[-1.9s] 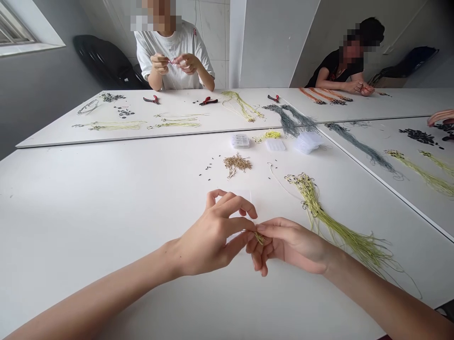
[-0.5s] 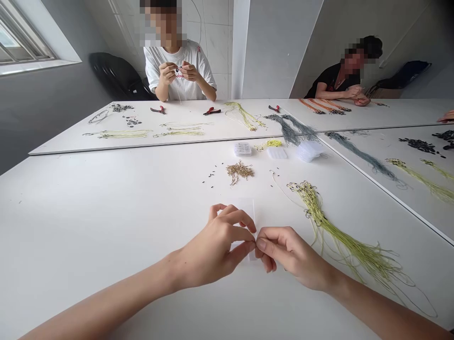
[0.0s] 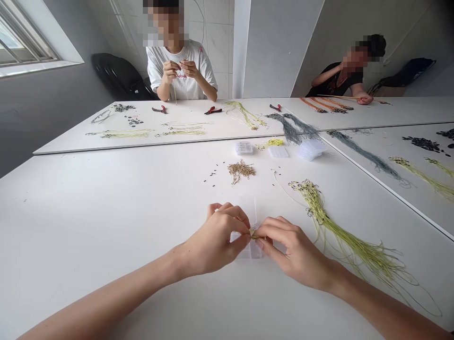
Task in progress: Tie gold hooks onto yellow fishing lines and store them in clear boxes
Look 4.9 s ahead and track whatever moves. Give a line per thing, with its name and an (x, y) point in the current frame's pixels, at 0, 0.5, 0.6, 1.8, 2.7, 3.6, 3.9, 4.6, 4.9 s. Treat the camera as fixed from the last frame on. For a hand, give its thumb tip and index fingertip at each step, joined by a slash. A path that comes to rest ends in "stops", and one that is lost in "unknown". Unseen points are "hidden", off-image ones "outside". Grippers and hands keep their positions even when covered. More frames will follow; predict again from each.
left hand: (247, 236)/(254, 249) (244, 239)/(245, 253) (244, 238)/(245, 252) (247, 235)/(248, 248) (245, 235)/(246, 246) (244, 234)/(243, 245) (245, 232)/(246, 241) stops
right hand: (263, 243)/(255, 249) (265, 249)/(253, 248) (265, 250)/(253, 249) (264, 246)/(250, 234) (256, 237)/(249, 241) (256, 234)/(253, 245) stops

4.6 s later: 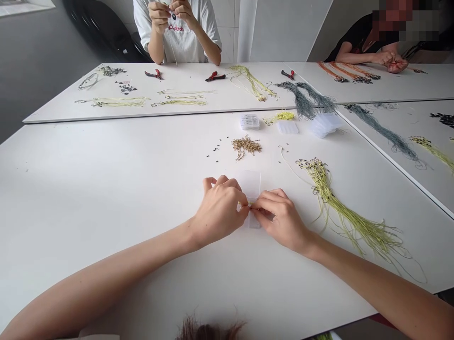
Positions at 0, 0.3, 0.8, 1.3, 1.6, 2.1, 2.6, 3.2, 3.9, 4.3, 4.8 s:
left hand: (247, 206)/(245, 215) (247, 206)/(245, 215) (248, 207)/(244, 215) (239, 209)/(237, 219) (237, 203)/(235, 212) (237, 204)/(234, 211) (236, 205)/(233, 213) (241, 209)/(246, 210) (242, 219)/(245, 211) (252, 226)/(244, 217) (251, 223)/(246, 214)

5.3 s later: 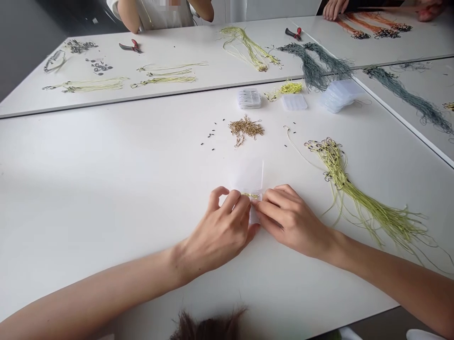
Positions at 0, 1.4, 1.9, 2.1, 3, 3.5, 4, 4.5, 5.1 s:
left hand: (255, 221)/(247, 212) (255, 222)/(251, 210) (252, 222)/(252, 205) (252, 223)/(252, 208) (251, 217)/(246, 186) (250, 220)/(255, 200) (251, 221)/(253, 205) (252, 221)/(251, 206) (250, 217)/(253, 197)
right hand: (262, 210)/(260, 219) (261, 211)/(256, 214) (260, 210)/(257, 215) (260, 210)/(254, 214) (261, 206)/(255, 210) (263, 207)/(257, 211) (262, 208)/(253, 211) (263, 208)/(258, 215) (262, 199)/(249, 197)

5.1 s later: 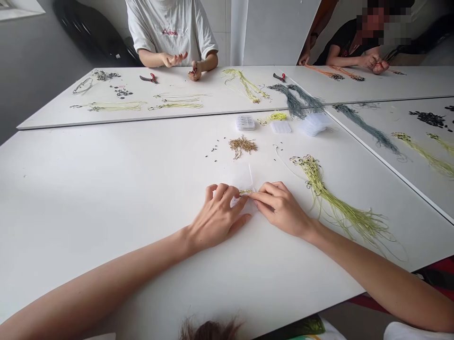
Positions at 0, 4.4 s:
right hand: (257, 200)/(247, 198) (267, 172)/(269, 174)

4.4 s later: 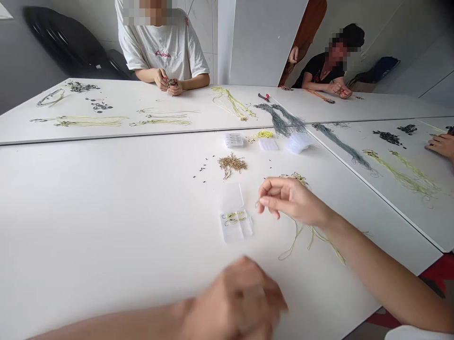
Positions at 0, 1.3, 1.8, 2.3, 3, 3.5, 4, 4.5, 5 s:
yellow fishing line: (292, 236) (255, 239) (260, 253) (262, 259) (261, 260) (257, 247) (261, 225) (264, 217) (263, 215)
right hand: (262, 199)/(263, 201) (259, 244)/(260, 247) (264, 264)/(269, 266) (266, 275)/(274, 278) (267, 279)/(272, 277) (259, 259)/(261, 261) (257, 235)/(258, 235) (260, 224)/(260, 226) (259, 222)/(258, 224)

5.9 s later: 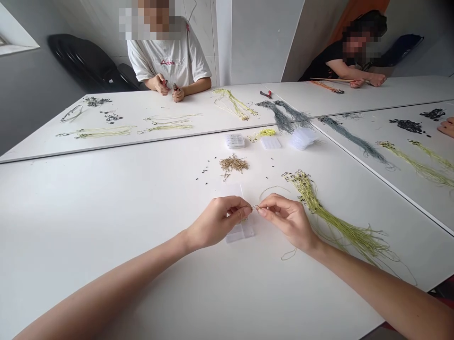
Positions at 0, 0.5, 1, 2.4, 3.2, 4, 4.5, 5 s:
yellow fishing line: (265, 206) (264, 210) (262, 213) (261, 215) (260, 220) (260, 222) (265, 226) (260, 223)
gold hook: (253, 208) (253, 212) (253, 215) (251, 218) (249, 216) (253, 222) (254, 225) (255, 221)
left hand: (250, 209)/(250, 219) (253, 213)/(254, 208) (256, 222)/(258, 215) (244, 223)/(250, 228) (245, 214)/(251, 216) (250, 224)/(255, 230) (248, 226)/(254, 232) (250, 220)/(250, 229)
right hand: (261, 211)/(260, 214) (259, 215)/(260, 220) (259, 217)/(257, 223) (258, 221)/(256, 221) (260, 222)/(261, 227) (260, 227)/(259, 233) (263, 219)/(268, 226) (260, 227)/(266, 236)

